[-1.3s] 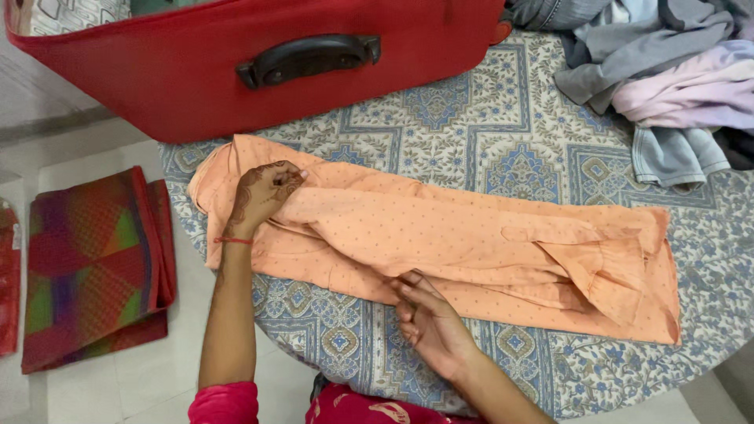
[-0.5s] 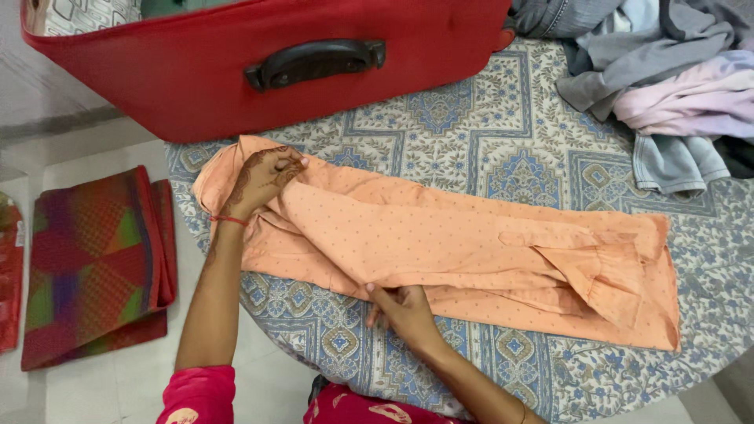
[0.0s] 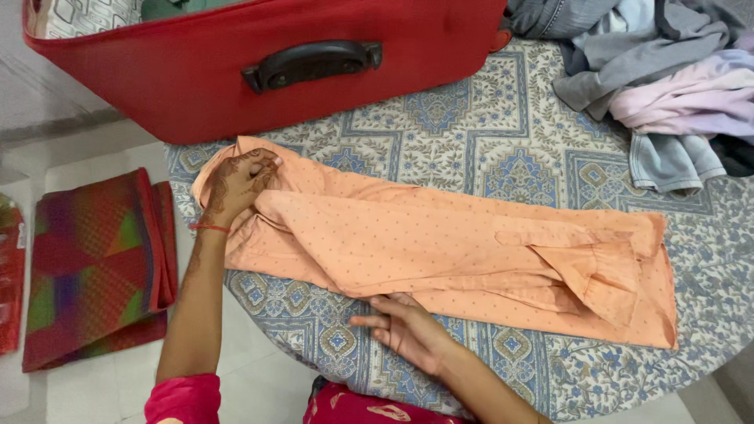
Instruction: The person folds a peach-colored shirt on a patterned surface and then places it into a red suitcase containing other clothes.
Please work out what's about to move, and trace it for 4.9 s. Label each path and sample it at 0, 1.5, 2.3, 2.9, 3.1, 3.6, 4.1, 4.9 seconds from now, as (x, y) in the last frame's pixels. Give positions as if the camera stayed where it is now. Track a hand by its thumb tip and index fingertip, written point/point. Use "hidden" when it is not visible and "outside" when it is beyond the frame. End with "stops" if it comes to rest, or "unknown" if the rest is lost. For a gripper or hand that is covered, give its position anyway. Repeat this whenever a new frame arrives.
left hand: (276, 165)/(276, 163) (293, 155)/(291, 147) (304, 184)/(299, 159) (280, 185)/(264, 161) (267, 215)/(261, 207) (311, 215)/(259, 191) (278, 197)/(244, 183) (266, 197)/(240, 165)
right hand: (375, 299)/(377, 301) (443, 189)/(452, 189) (325, 263)/(320, 215) (357, 280)/(348, 228) (357, 287)/(331, 257) (361, 280)/(342, 268) (343, 256)/(333, 232) (332, 272)/(319, 230)

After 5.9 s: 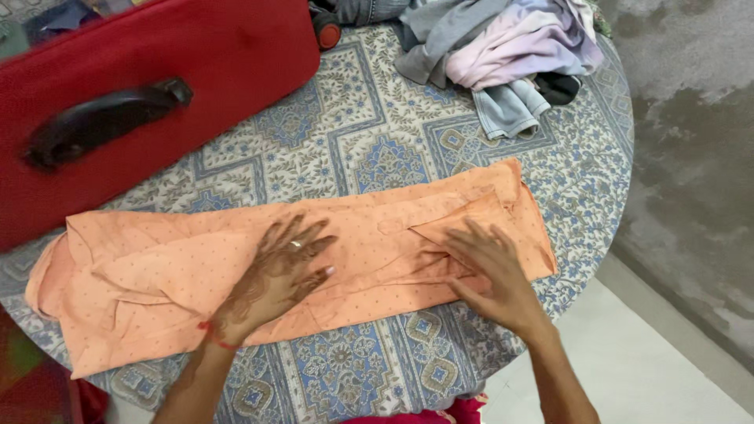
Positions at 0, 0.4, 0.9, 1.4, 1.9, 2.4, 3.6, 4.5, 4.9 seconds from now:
left hand: (330, 275)/(332, 240) (456, 229)/(458, 203) (479, 222)/(477, 193) (495, 260)/(492, 212) (522, 280)/(515, 219) (523, 252)/(528, 211) (516, 168)/(529, 155) (526, 170)/(553, 150) (523, 203)/(536, 181)
right hand: (444, 282)/(443, 240) (509, 260)/(505, 250) (502, 204)/(506, 198) (548, 229)/(565, 225) (544, 228)/(547, 222) (549, 238)/(540, 223) (547, 235)/(528, 216) (561, 234)/(540, 221) (568, 238)/(545, 225)

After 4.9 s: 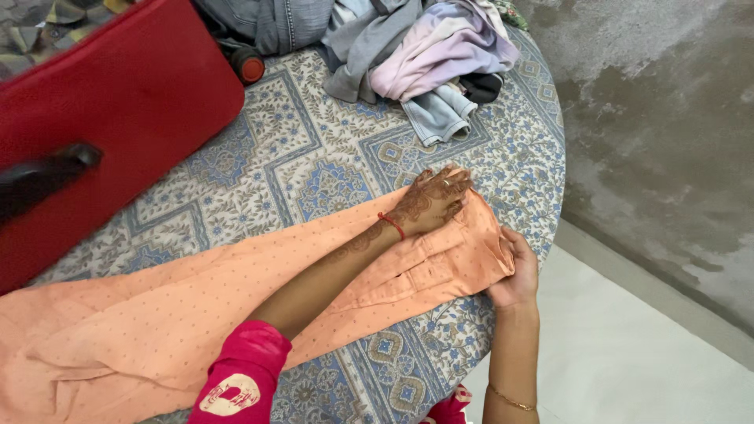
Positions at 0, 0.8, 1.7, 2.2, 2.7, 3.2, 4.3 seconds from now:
peach dotted shirt: (253, 300) (263, 300) (198, 323) (185, 323) (184, 328) (183, 327) (201, 320)
left hand: (461, 203)/(471, 179) (386, 225)/(398, 201) (310, 263)/(350, 246) (230, 284)/(267, 260) (274, 287)/(237, 255) (265, 295)/(261, 267) (279, 232)/(275, 217)
right hand: (507, 231)/(485, 221) (487, 225)/(475, 195) (334, 274)/(326, 227) (312, 290)/(308, 244) (322, 289)/(317, 270) (336, 302)/(324, 294) (330, 213)/(329, 208)

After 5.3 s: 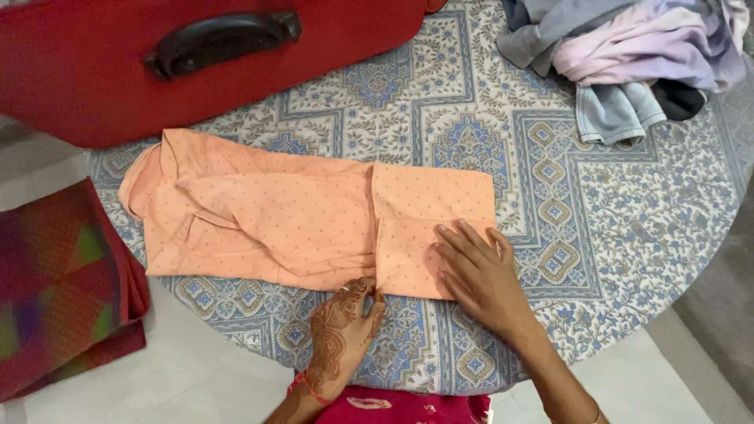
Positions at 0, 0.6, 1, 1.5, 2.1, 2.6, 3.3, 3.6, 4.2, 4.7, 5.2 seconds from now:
peach dotted shirt: (316, 224) (316, 225) (319, 232) (380, 237) (348, 226) (343, 227) stops
left hand: (381, 295)/(375, 287) (381, 284)/(371, 246) (440, 253)/(405, 216) (486, 258)/(468, 218) (400, 254)/(432, 237) (360, 271)/(390, 260) (321, 273)/(359, 268) (360, 266)/(349, 230) (410, 269)/(383, 228) (371, 223)/(339, 192) (361, 222)/(342, 192)
right hand: (444, 276)/(437, 243) (488, 255)/(506, 217) (496, 239)/(492, 225) (565, 243)/(588, 207) (389, 221)/(393, 169) (399, 266)/(393, 215) (410, 316)/(394, 283) (431, 269)/(411, 240) (366, 227)/(357, 182) (439, 170)/(441, 158) (461, 168)/(469, 158)

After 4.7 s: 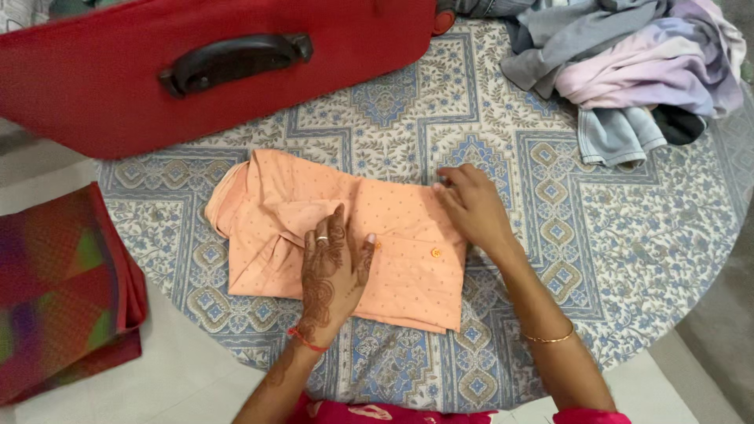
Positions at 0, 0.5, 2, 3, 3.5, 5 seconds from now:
peach dotted shirt: (344, 240) (341, 242) (345, 239) (348, 243) (346, 244) (362, 258)
left hand: (371, 239)/(339, 207) (360, 238)/(342, 208) (424, 325)/(433, 319) (365, 323)/(380, 320) (344, 300)/(343, 288) (353, 288)/(392, 264)
right hand: (438, 187)/(440, 175) (460, 186)/(467, 176) (460, 335)/(459, 320) (442, 328)/(439, 313) (435, 337)/(425, 318) (371, 258)/(384, 221)

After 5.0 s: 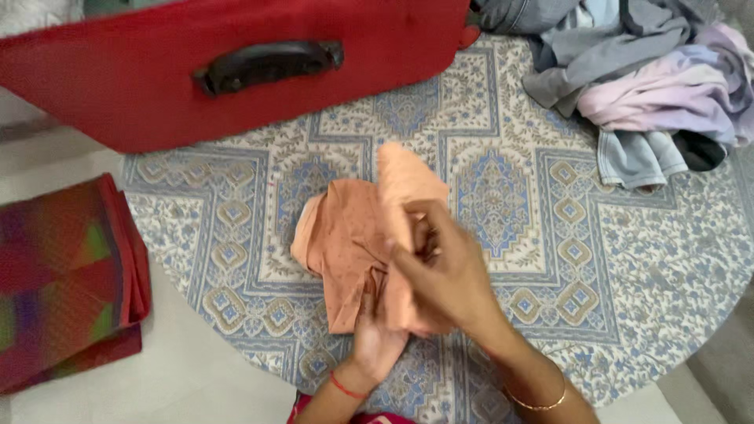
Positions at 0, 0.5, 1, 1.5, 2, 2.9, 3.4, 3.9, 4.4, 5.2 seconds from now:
peach dotted shirt: (377, 250) (356, 252) (353, 257) (356, 256) (347, 259) (480, 172) (457, 227) (450, 231) (451, 225) (449, 222)
left hand: (366, 279)/(404, 259) (339, 290)/(376, 268) (315, 337)/(351, 338) (297, 260)/(291, 230) (285, 261)/(263, 232) (367, 241)/(395, 229) (403, 272)/(383, 226) (389, 214)/(385, 181) (391, 195)/(387, 160) (403, 204)/(393, 162)
right hand: (389, 248)/(404, 213) (351, 266)/(343, 217) (337, 278)/(329, 228) (407, 244)/(425, 214) (386, 259)/(395, 233) (475, 232)/(467, 190) (444, 294)/(442, 252) (501, 211)/(511, 204) (517, 191)/(517, 184) (434, 232)/(442, 213)

